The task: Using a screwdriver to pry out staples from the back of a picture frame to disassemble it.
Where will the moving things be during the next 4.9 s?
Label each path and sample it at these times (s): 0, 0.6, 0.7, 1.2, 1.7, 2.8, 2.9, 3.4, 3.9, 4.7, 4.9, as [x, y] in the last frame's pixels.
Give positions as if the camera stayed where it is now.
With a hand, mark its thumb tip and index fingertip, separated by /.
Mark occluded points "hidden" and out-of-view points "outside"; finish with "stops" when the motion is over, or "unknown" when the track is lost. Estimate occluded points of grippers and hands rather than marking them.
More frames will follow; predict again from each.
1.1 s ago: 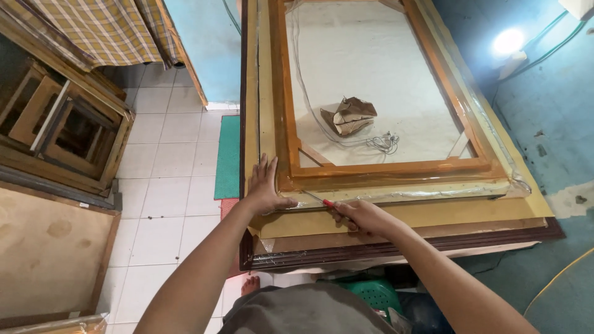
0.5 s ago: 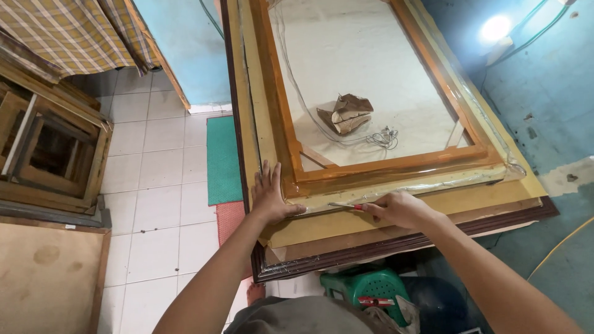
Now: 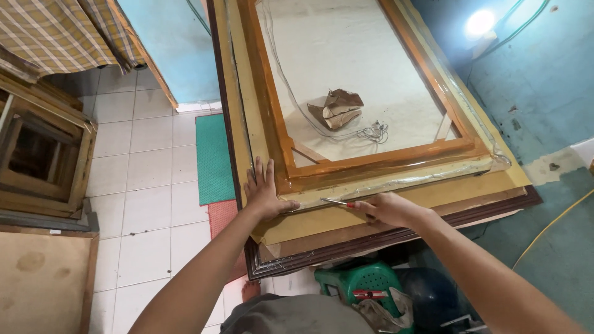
red-handled screwdriver: [350, 204] [339, 202] [318, 203] [327, 181] [338, 176] [338, 240] [344, 242] [368, 223] [373, 216] [386, 202] [382, 203]
left hand: [299, 205]/[271, 159] [299, 205]/[271, 159] [299, 204]/[271, 158] [297, 203]/[269, 156] [298, 202]/[273, 158] [299, 215]/[295, 188] [303, 219]/[308, 214] [312, 227]/[320, 216] [323, 209]/[332, 197] [346, 201]/[324, 159] [342, 199]/[322, 158]
right hand: [353, 207]/[370, 226] [342, 206]/[359, 210] [320, 207]/[334, 214] [320, 205]/[327, 198] [325, 196]/[332, 201] [323, 258]/[324, 261] [329, 256]/[331, 262] [356, 243]/[358, 245] [377, 227]/[378, 217] [392, 208]/[384, 200] [394, 209]/[385, 203]

